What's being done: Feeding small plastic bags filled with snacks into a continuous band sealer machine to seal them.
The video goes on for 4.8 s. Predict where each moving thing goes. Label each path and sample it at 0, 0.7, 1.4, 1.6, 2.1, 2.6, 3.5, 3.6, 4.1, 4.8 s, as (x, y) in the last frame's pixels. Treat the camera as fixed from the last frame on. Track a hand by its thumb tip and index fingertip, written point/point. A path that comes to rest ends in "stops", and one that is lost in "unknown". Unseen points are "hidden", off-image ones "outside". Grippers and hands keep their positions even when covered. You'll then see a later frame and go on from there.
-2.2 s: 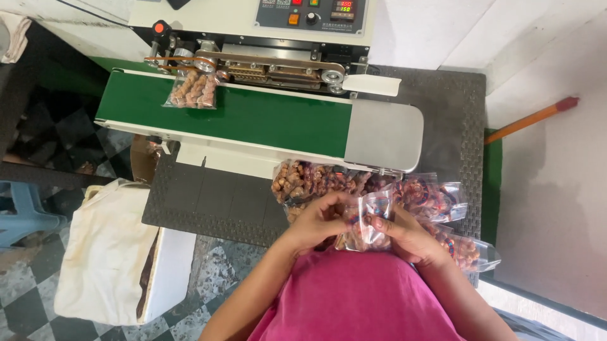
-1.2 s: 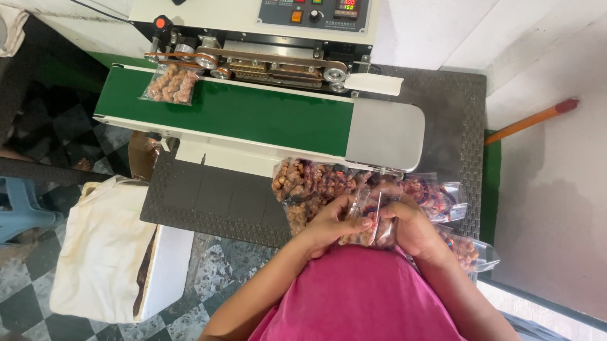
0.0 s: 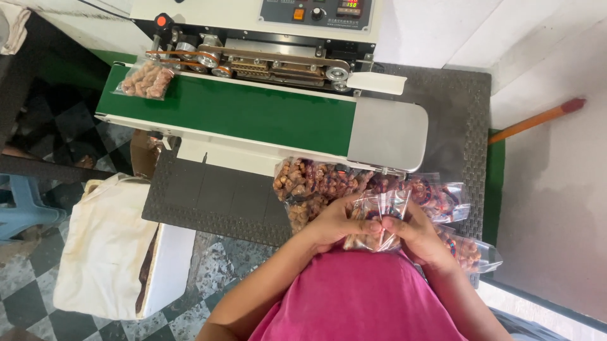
clear bag of twisted snacks: (377, 224) (381, 216) (383, 213) (382, 225) (382, 217) (389, 216) (385, 211) (383, 215) (368, 219) (371, 217)
left hand: (385, 227)/(384, 203) (381, 224)/(379, 197) (380, 216)/(378, 208) (386, 228)/(384, 211) (384, 223)/(379, 202) (384, 224)/(381, 198) (385, 209)/(373, 198) (378, 201)/(371, 192) (366, 192)/(354, 169) (372, 188)/(366, 191)
right hand: (375, 217)/(376, 200) (386, 225)/(389, 197) (392, 205)/(392, 187) (387, 215)/(385, 197) (386, 224)/(387, 200) (387, 224)/(390, 194) (394, 199)/(396, 191) (387, 201)/(391, 188) (383, 209)/(385, 193) (383, 197)/(385, 193)

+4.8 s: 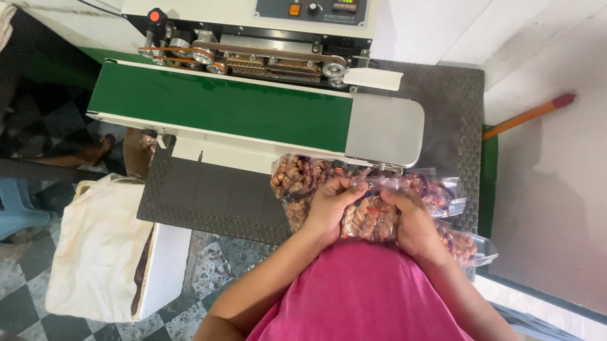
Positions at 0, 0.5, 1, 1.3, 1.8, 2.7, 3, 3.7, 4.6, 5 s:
clear bag of twisted snacks: (370, 212) (366, 208) (366, 197) (381, 148) (372, 56) (334, 48) (299, 95) stops
clear bag of twisted snacks: (288, 174) (288, 174) (288, 174) (288, 174) (288, 174) (288, 174) (286, 174) (267, 181) (366, 199) (375, 223)
left hand: (370, 185)/(363, 188) (347, 172)/(353, 185) (350, 165)/(349, 174) (353, 145)/(351, 146) (342, 85)/(340, 88) (290, 104)/(287, 101) (277, 198)/(264, 174) (283, 198)/(261, 179) (369, 191)/(358, 179) (367, 212)/(365, 201)
right hand: (380, 193)/(381, 189) (391, 195)/(391, 197) (401, 179)/(400, 184) (401, 143)/(402, 151) (391, 81)/(392, 87) (375, 78)/(391, 83) (372, 78)/(392, 83) (365, 199)/(369, 187) (372, 196)/(373, 177) (379, 200)/(373, 190)

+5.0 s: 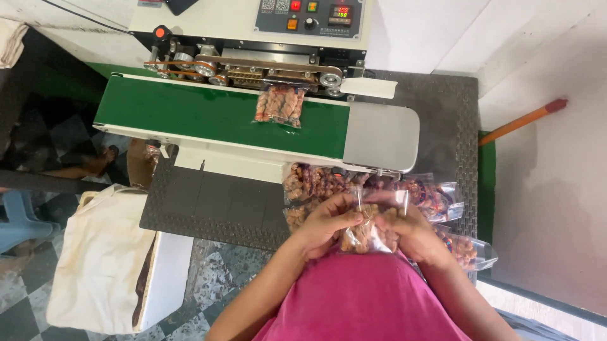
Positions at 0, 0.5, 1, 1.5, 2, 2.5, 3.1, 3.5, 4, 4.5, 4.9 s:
clear bag of twisted snacks: (372, 224) (370, 225) (361, 215) (368, 166) (380, 111) (373, 86) (360, 83) (346, 87) (331, 82) (293, 96) (293, 96)
left hand: (365, 214)/(363, 204) (370, 220)/(371, 203) (359, 190)/(357, 193) (356, 148)/(356, 154) (350, 120)/(349, 121) (346, 98)/(343, 100) (334, 92)/(332, 94) (325, 90)/(322, 93) (275, 176)/(278, 168) (311, 236)/(294, 211) (286, 235)/(276, 213)
right hand: (375, 202)/(370, 192) (372, 212)/(371, 205) (372, 195)/(368, 197) (385, 157)/(384, 162) (396, 112)/(392, 117) (384, 90)/(388, 91) (381, 89)/(385, 90) (376, 88)/(385, 90) (366, 85)/(386, 90) (381, 100)/(389, 95) (376, 159)/(374, 158)

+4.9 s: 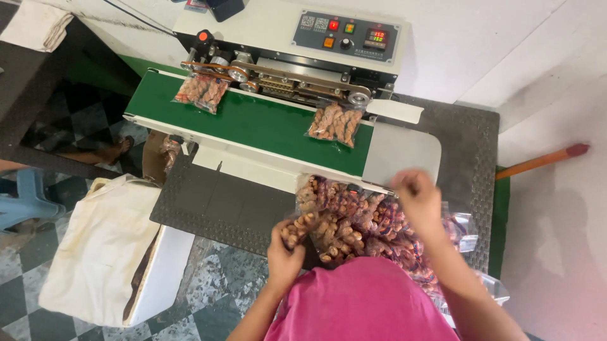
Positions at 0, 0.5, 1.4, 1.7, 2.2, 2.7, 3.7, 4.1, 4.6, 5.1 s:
clear bag of twisted snacks: (299, 229) (376, 228) (401, 183) (402, 157) (406, 127) (393, 112) (381, 96) (291, 84) stops
left hand: (297, 247)/(290, 224) (359, 216)/(360, 209) (373, 168)/(368, 176) (374, 144)/(369, 148) (371, 125)/(369, 127) (360, 109)/(358, 112) (322, 126)/(322, 121) (313, 241)/(309, 208) (316, 215)/(305, 198) (308, 209)/(304, 199)
right hand: (397, 183)/(396, 181) (362, 216)/(366, 203) (413, 173)/(411, 183) (412, 150)/(411, 152) (425, 127)/(422, 131) (405, 113)/(411, 113) (394, 108)/(412, 113) (401, 111)/(419, 113) (416, 158)/(430, 153) (419, 167)/(429, 162)

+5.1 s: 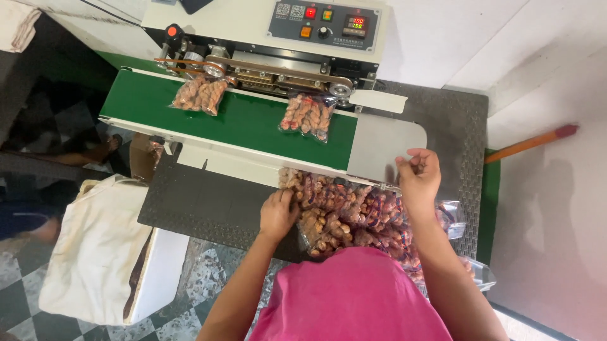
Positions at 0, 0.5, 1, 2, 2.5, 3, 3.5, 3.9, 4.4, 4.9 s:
clear bag of twisted snacks: (294, 186) (291, 193) (316, 246) (355, 230) (364, 200) (388, 140) (377, 102) (364, 101) (351, 116) (321, 140)
left hand: (296, 205)/(291, 194) (287, 206)/(281, 196) (337, 232)/(333, 211) (356, 204)/(349, 208) (349, 176)/(348, 177) (354, 134)/(354, 136) (347, 103)/(345, 106) (339, 101)/(336, 104) (316, 125)/(311, 120) (315, 233)/(306, 207)
right hand: (402, 159)/(411, 154) (384, 171)/(390, 165) (339, 228)/(342, 198) (370, 207)/(372, 200) (395, 181)/(394, 187) (405, 133)/(404, 136) (394, 104)/(397, 106) (390, 105)/(396, 106) (383, 101)/(397, 107) (386, 129)/(396, 127)

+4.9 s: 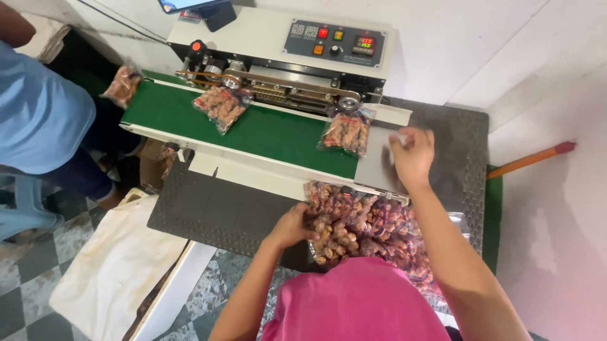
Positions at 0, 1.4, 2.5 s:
clear bag of twisted snacks: (328, 239) (378, 235) (376, 240)
left hand: (321, 239)/(313, 214) (378, 240)/(367, 218) (379, 237)/(376, 225)
right hand: (392, 139)/(402, 137) (373, 247)/(378, 218) (370, 229)/(381, 218)

